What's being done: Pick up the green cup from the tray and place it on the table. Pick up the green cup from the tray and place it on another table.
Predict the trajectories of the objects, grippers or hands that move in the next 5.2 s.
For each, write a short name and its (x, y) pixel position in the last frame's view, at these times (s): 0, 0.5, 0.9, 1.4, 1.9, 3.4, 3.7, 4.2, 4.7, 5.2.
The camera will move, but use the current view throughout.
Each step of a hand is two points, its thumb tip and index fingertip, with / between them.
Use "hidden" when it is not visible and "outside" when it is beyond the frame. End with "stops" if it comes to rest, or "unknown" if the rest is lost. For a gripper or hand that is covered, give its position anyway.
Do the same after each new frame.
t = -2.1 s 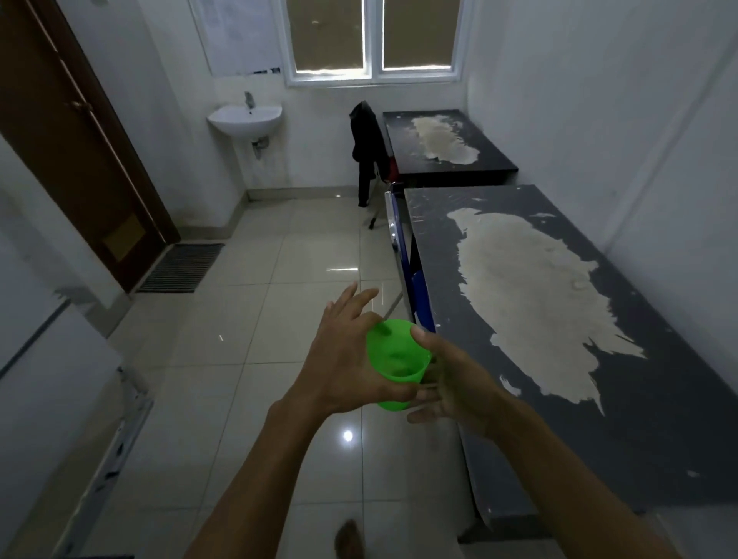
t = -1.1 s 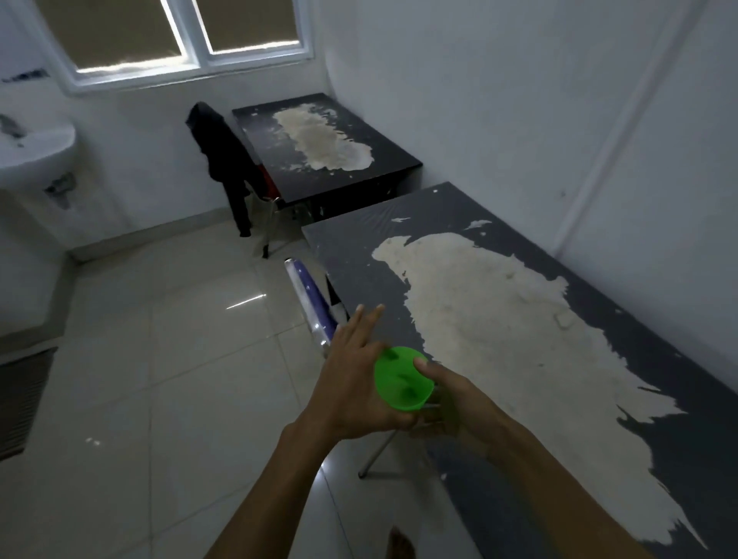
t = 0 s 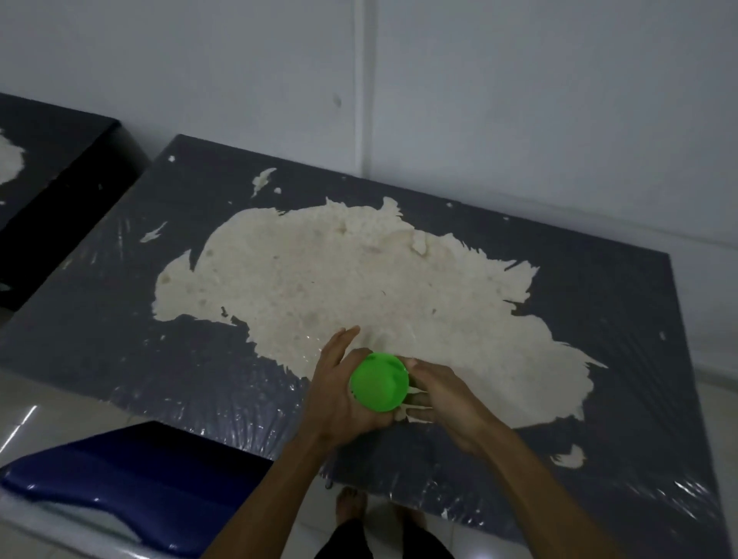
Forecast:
left hand: (402, 411)/(374, 355) (402, 407)/(384, 349) (398, 408)/(381, 349) (404, 384)/(383, 322) (703, 417)/(678, 315) unknown
right hand: (409, 360)/(388, 362) (412, 356)/(394, 355) (416, 357)/(397, 355) (436, 362)/(424, 357) outside unknown

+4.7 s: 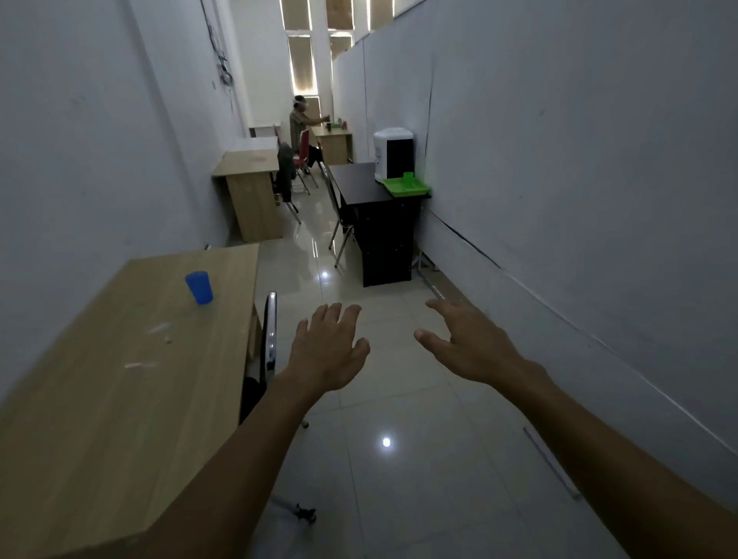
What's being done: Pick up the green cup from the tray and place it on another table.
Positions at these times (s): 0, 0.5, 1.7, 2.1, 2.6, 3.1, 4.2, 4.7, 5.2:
green plastic cup: (408, 181) (408, 181) (408, 181) (408, 181) (408, 181) (408, 181) (408, 170) (407, 151) (420, 151)
left hand: (364, 336)/(355, 303) (367, 241)/(362, 227) (384, 163)/(380, 159) (391, 159)/(386, 156) (393, 157)/(390, 155) (399, 165)/(396, 164) (398, 161)/(396, 166) (401, 140)/(402, 146) (414, 137)/(419, 150)
right hand: (418, 328)/(429, 296) (400, 228)/(407, 213) (400, 159)/(406, 154) (403, 156)/(409, 150) (403, 157)/(409, 153) (403, 168)/(413, 166) (401, 164)/(411, 163) (398, 145)/(408, 143) (409, 142)/(423, 142)

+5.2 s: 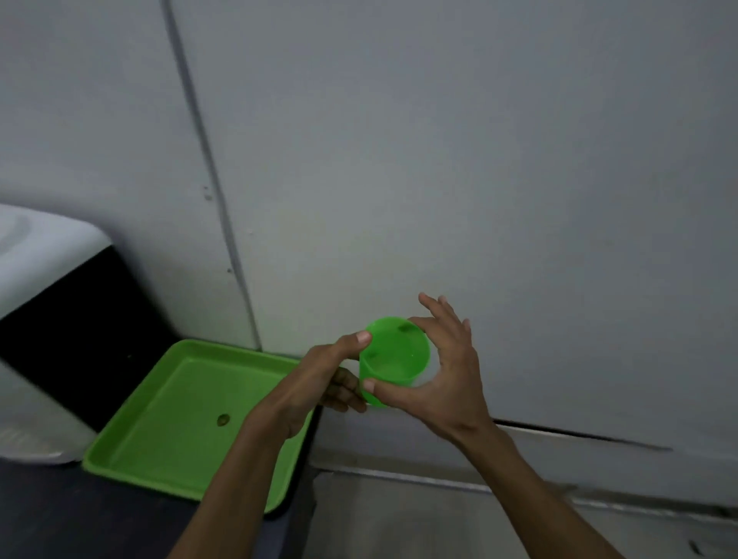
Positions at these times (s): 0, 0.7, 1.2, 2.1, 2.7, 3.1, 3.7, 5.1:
green plastic cup: (392, 357) outside outside hidden hidden hidden hidden hidden
left hand: (368, 338)/(381, 357) outside outside unknown
right hand: (365, 383)/(396, 324) outside unknown

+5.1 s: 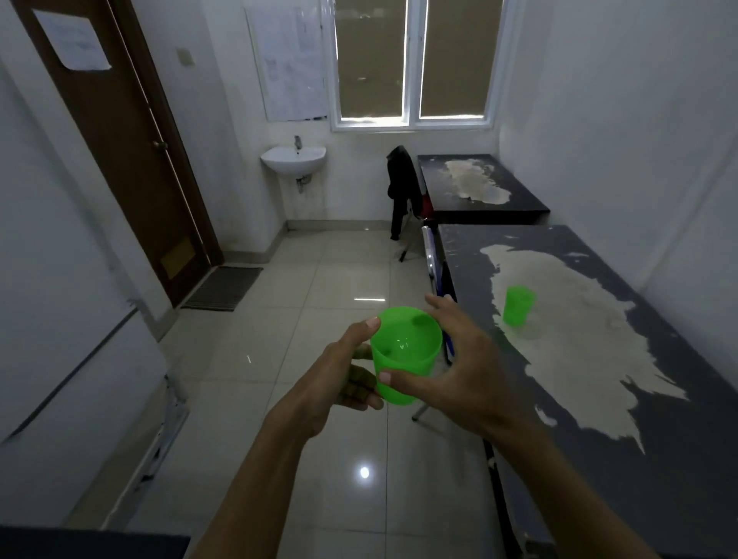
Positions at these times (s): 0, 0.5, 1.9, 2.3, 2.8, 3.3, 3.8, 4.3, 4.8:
green plastic cup: (405, 353) (369, 242) (357, 143) (366, 132) (391, 122) (415, 120) (439, 119) (461, 123) (472, 136)
left hand: (374, 322)/(395, 358) (352, 223)/(365, 255) (349, 133)/(357, 153) (360, 122)/(367, 141) (387, 115)/(393, 128) (412, 112)/(416, 124) (437, 113)/(440, 127) (460, 116)/(462, 132) (472, 131)/(474, 144)
right hand: (383, 375)/(413, 301) (354, 248)/(374, 214) (350, 143)/(362, 135) (360, 131)/(370, 124) (385, 121)/(397, 114) (409, 120)/(422, 113) (431, 117)/(445, 111) (452, 121)/(470, 118) (462, 132)/(479, 134)

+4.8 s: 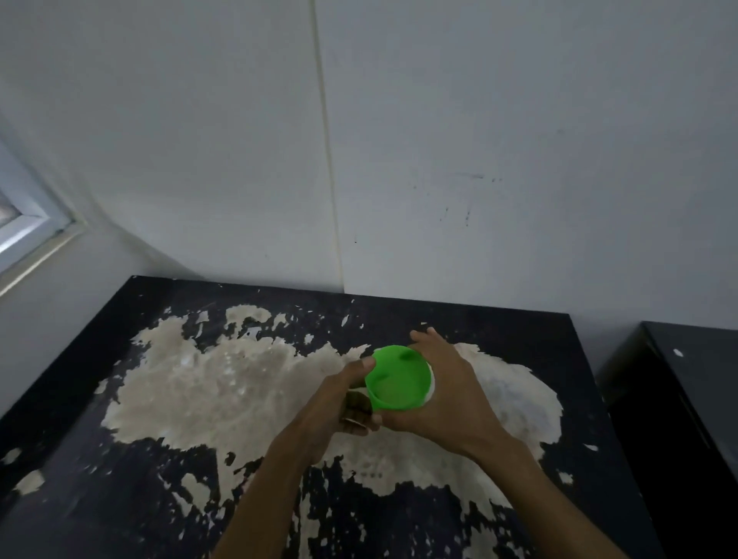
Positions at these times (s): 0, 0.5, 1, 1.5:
green plastic cup: (399, 379) (377, 409) (377, 433) (377, 434)
left hand: (370, 363)/(387, 379) (361, 393)/(370, 408) (362, 415)/(367, 424) (362, 412)/(368, 425)
right hand: (374, 419)/(395, 344) (356, 435)/(379, 385) (356, 455)/(380, 404) (357, 458)/(379, 407)

